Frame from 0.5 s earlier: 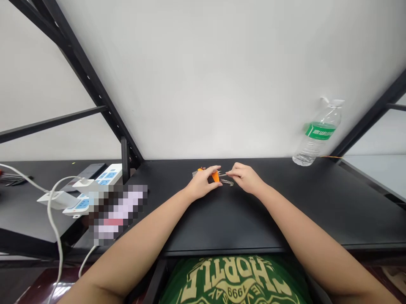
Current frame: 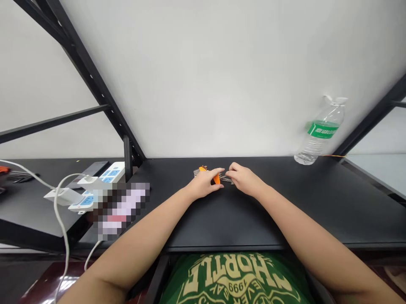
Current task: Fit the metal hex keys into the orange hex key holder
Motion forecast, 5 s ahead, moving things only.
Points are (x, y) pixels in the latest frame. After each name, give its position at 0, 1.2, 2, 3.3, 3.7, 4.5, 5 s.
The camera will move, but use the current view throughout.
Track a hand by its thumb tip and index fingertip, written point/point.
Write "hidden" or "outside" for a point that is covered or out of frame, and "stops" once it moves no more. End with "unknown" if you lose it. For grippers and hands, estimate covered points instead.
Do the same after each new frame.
left hand: (223, 186)/(225, 170) (223, 181)/(224, 178) (223, 184)/(223, 169) (224, 186)/(225, 172) (224, 186)/(226, 175) (227, 184)/(223, 170) (228, 180)/(227, 173)
right hand: (233, 177)/(228, 180) (239, 182)/(238, 183) (234, 183)/(222, 181) (235, 181)/(226, 183) (228, 182)/(224, 184) (228, 178)/(227, 179) (228, 173)/(224, 174)

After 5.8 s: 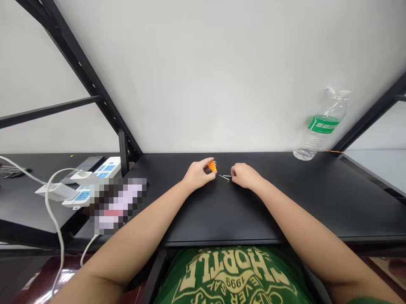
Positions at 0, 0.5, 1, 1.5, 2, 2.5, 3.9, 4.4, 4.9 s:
metal hex key: (226, 176) (225, 172) (224, 173) (223, 171) hidden hidden hidden (218, 168) (219, 169)
left hand: (215, 173)/(215, 160) (218, 176)/(220, 162) (218, 178)/(221, 165) (219, 177)/(220, 163) (216, 170)/(218, 154) (216, 170)/(216, 155) stops
right hand: (236, 177)/(234, 180) (232, 175)/(230, 177) (232, 174)/(230, 179) (225, 172)/(222, 174) (130, 258)/(112, 268) (131, 288)/(105, 301) (229, 183)/(226, 183) (223, 172)/(221, 173) (223, 169)/(219, 170)

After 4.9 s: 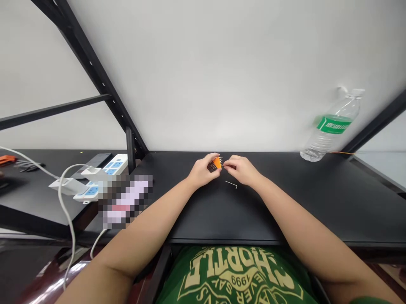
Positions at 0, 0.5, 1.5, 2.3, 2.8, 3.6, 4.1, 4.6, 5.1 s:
metal hex key: (224, 167) (225, 173) hidden hidden hidden (225, 179) (227, 170) (224, 167) (223, 169)
metal hex key: (232, 183) (232, 183) (225, 166) (222, 167) (221, 168) hidden hidden hidden hidden
right hand: (228, 167)/(223, 169) (233, 187)/(234, 186) (231, 171)/(231, 172) (227, 166)/(224, 167) (226, 167)/(223, 167) (229, 181)/(227, 180) (230, 174)/(227, 175) (229, 168)/(222, 169) (228, 169)/(222, 172)

